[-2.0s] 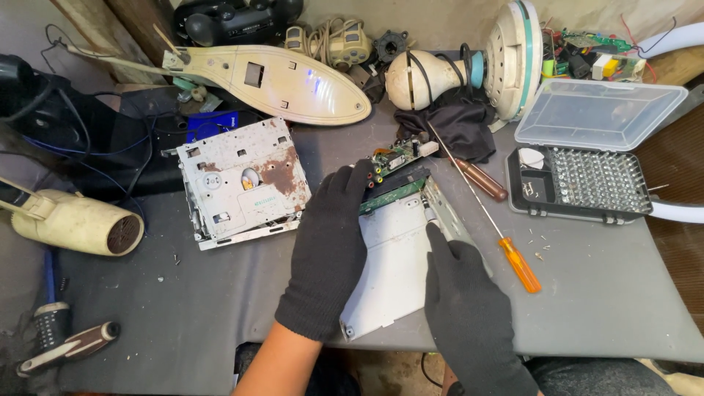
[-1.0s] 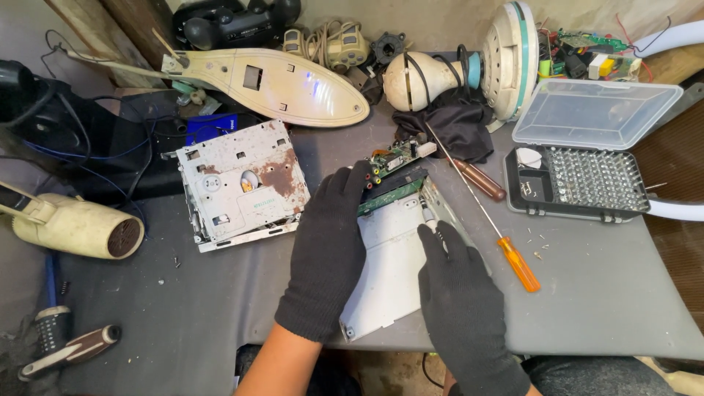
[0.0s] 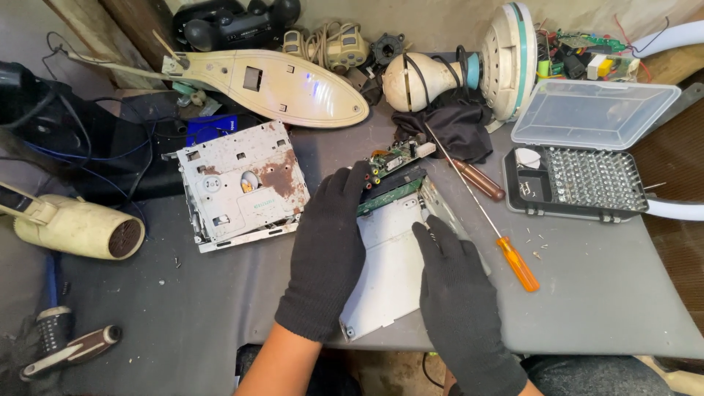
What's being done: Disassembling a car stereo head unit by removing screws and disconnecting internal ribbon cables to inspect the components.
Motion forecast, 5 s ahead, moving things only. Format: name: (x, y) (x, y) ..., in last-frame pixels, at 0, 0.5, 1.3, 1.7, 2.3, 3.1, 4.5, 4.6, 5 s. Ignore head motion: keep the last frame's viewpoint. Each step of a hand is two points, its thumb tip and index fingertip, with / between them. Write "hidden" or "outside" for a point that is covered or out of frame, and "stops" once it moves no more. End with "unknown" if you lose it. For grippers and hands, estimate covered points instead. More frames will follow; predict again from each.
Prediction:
white and black precision screwdriver: (431, 232) (429, 231) (428, 232) (428, 225) (428, 227) (428, 225) (426, 215) stops
right hand: (436, 265)/(417, 226) (430, 259)/(418, 227) (425, 260)/(415, 229) (436, 262)/(421, 229) (429, 245)/(440, 217) (430, 243)/(439, 214) (442, 253)/(416, 219) (443, 258)/(416, 218) (428, 243)/(421, 216)

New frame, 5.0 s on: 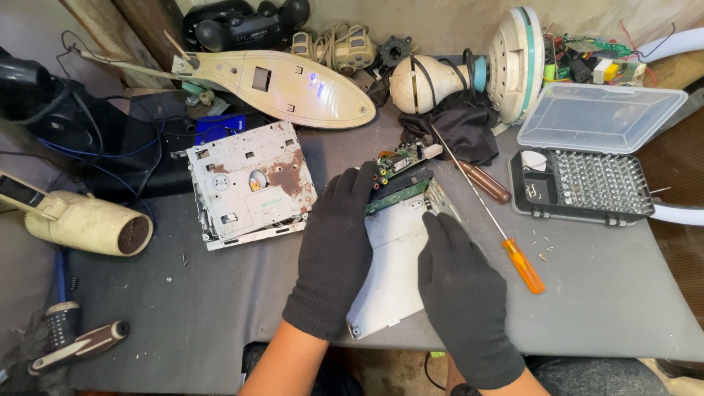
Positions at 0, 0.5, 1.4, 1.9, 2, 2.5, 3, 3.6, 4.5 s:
white and black precision screwdriver: (432, 211) (432, 209) (433, 216) (440, 232) (441, 233) (443, 232) (446, 237) (452, 257) (454, 263)
left hand: (350, 219)/(372, 165) (351, 220)/(373, 165) (351, 218)/(374, 166) (351, 220)/(373, 166) (353, 217)/(374, 167) (377, 209)/(385, 175) (414, 252)/(431, 217) (433, 240)/(442, 233) (439, 250)/(437, 243)
right hand: (434, 243)/(428, 216) (427, 238)/(431, 213) (439, 250)/(426, 220) (442, 247)/(421, 222) (437, 246)/(421, 219) (452, 249)/(424, 225) (444, 237)/(445, 208) (447, 254)/(454, 213) (447, 285)/(452, 243)

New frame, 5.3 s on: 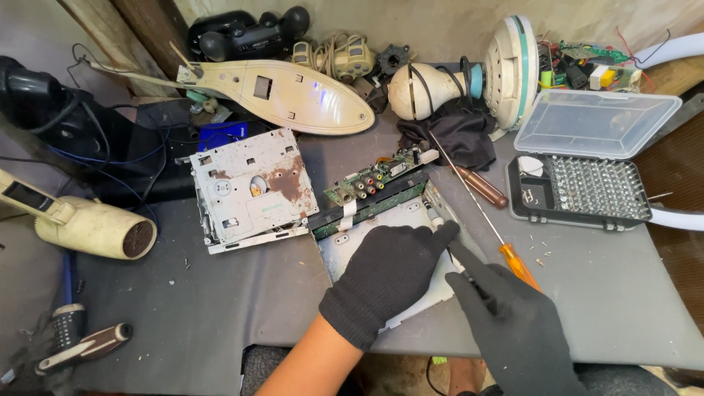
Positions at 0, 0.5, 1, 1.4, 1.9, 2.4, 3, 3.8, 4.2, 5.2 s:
white and black precision screwdriver: (454, 257) (457, 254) (448, 248) (446, 242) (438, 240) (436, 240) (430, 245) (429, 229) (430, 229) (428, 253)
left hand: (426, 256)/(449, 227) (426, 256)/(447, 226) (433, 254)/(436, 240) (418, 251)/(422, 251) (422, 251)/(418, 256) (415, 244)/(413, 245) (418, 249)/(427, 230) (406, 237)/(396, 213) (408, 238)/(395, 217) (424, 210)/(412, 247)
right hand: (457, 282)/(452, 242) (462, 269)/(450, 237) (453, 277)/(452, 242) (461, 280)/(453, 249) (442, 279)/(438, 247) (432, 272)/(434, 247) (431, 274)/(426, 250) (435, 275)/(438, 237) (437, 274)/(439, 238) (429, 285)/(435, 245)

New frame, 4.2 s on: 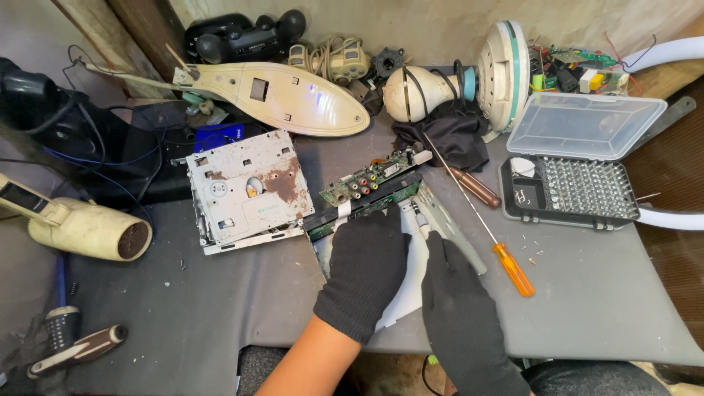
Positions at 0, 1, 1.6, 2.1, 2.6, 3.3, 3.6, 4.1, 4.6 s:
white and black precision screwdriver: (425, 229) (423, 251) (426, 292) (423, 291) (427, 289) (430, 288) (429, 286) (431, 287) (446, 270)
left hand: (403, 238)/(391, 217) (418, 209)/(406, 245) (436, 242)/(421, 270) (435, 247)/(420, 272) (439, 244)/(433, 272) (444, 243)/(432, 271) (443, 243)/(430, 271) (443, 243)/(435, 270) (445, 231)/(434, 261)
right hand: (432, 273)/(433, 237) (424, 284)/(429, 244) (439, 231)/(432, 211) (441, 234)/(435, 227) (516, 245)/(508, 240) (549, 260)/(534, 256) (547, 261)/(535, 256) (551, 259)/(542, 257) (563, 253)/(555, 257)

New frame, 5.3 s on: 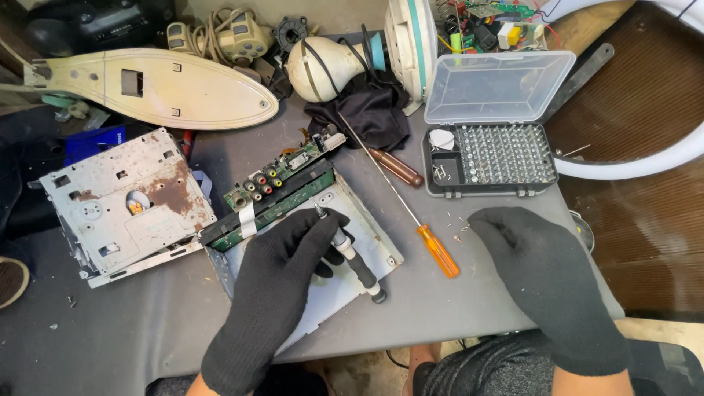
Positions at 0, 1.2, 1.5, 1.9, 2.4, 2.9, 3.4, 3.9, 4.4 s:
white and black precision screwdriver: (352, 255) (352, 258) (353, 258) (355, 261) (351, 248) (337, 216) (338, 216) (321, 244) (317, 244)
left hand: (333, 223)/(346, 241) (333, 226)/(351, 241) (333, 225)/(352, 238) (335, 227)/(347, 241) (198, 198)/(215, 196) (228, 222)/(235, 227) (232, 239)/(242, 239) (232, 244)/(234, 227) (233, 248)/(226, 207)
right hand: (485, 227)/(476, 224) (480, 224)/(470, 222) (476, 227)/(467, 220) (348, 305)/(371, 253) (352, 274)/(357, 251) (328, 239)/(315, 231) (331, 241)/(319, 230) (323, 263)/(325, 229) (324, 259)/(320, 226)

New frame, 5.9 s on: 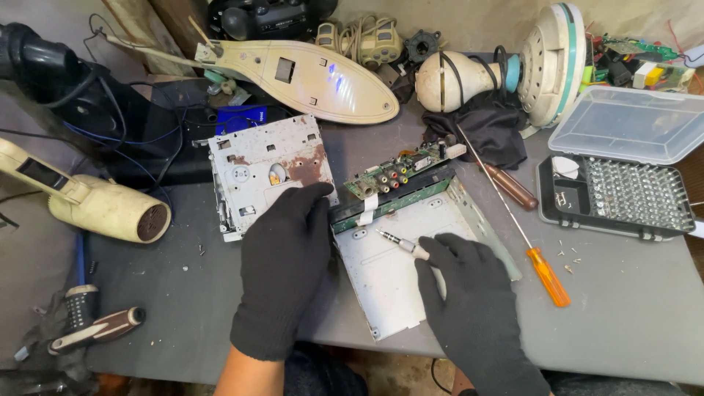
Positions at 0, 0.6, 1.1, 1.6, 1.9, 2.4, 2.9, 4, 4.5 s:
white and black precision screwdriver: (421, 253) (416, 256) (417, 258) (415, 257) (416, 257) (412, 265) (407, 255) (402, 250) (404, 245)
left hand: (322, 208)/(331, 190) (343, 216)/(357, 194) (340, 216)/(358, 193) (350, 215)/(358, 183) (339, 231)/(359, 181) (351, 216)/(358, 184) (349, 215)/(359, 188) (346, 223)/(360, 184) (346, 222)/(358, 187)
right hand: (423, 264)/(422, 240) (414, 275)/(424, 243) (416, 263)/(415, 240) (415, 265)/(413, 241) (416, 265)/(414, 241) (413, 268)/(406, 247) (417, 242)/(412, 198) (414, 232)/(420, 195) (415, 223)/(421, 212)

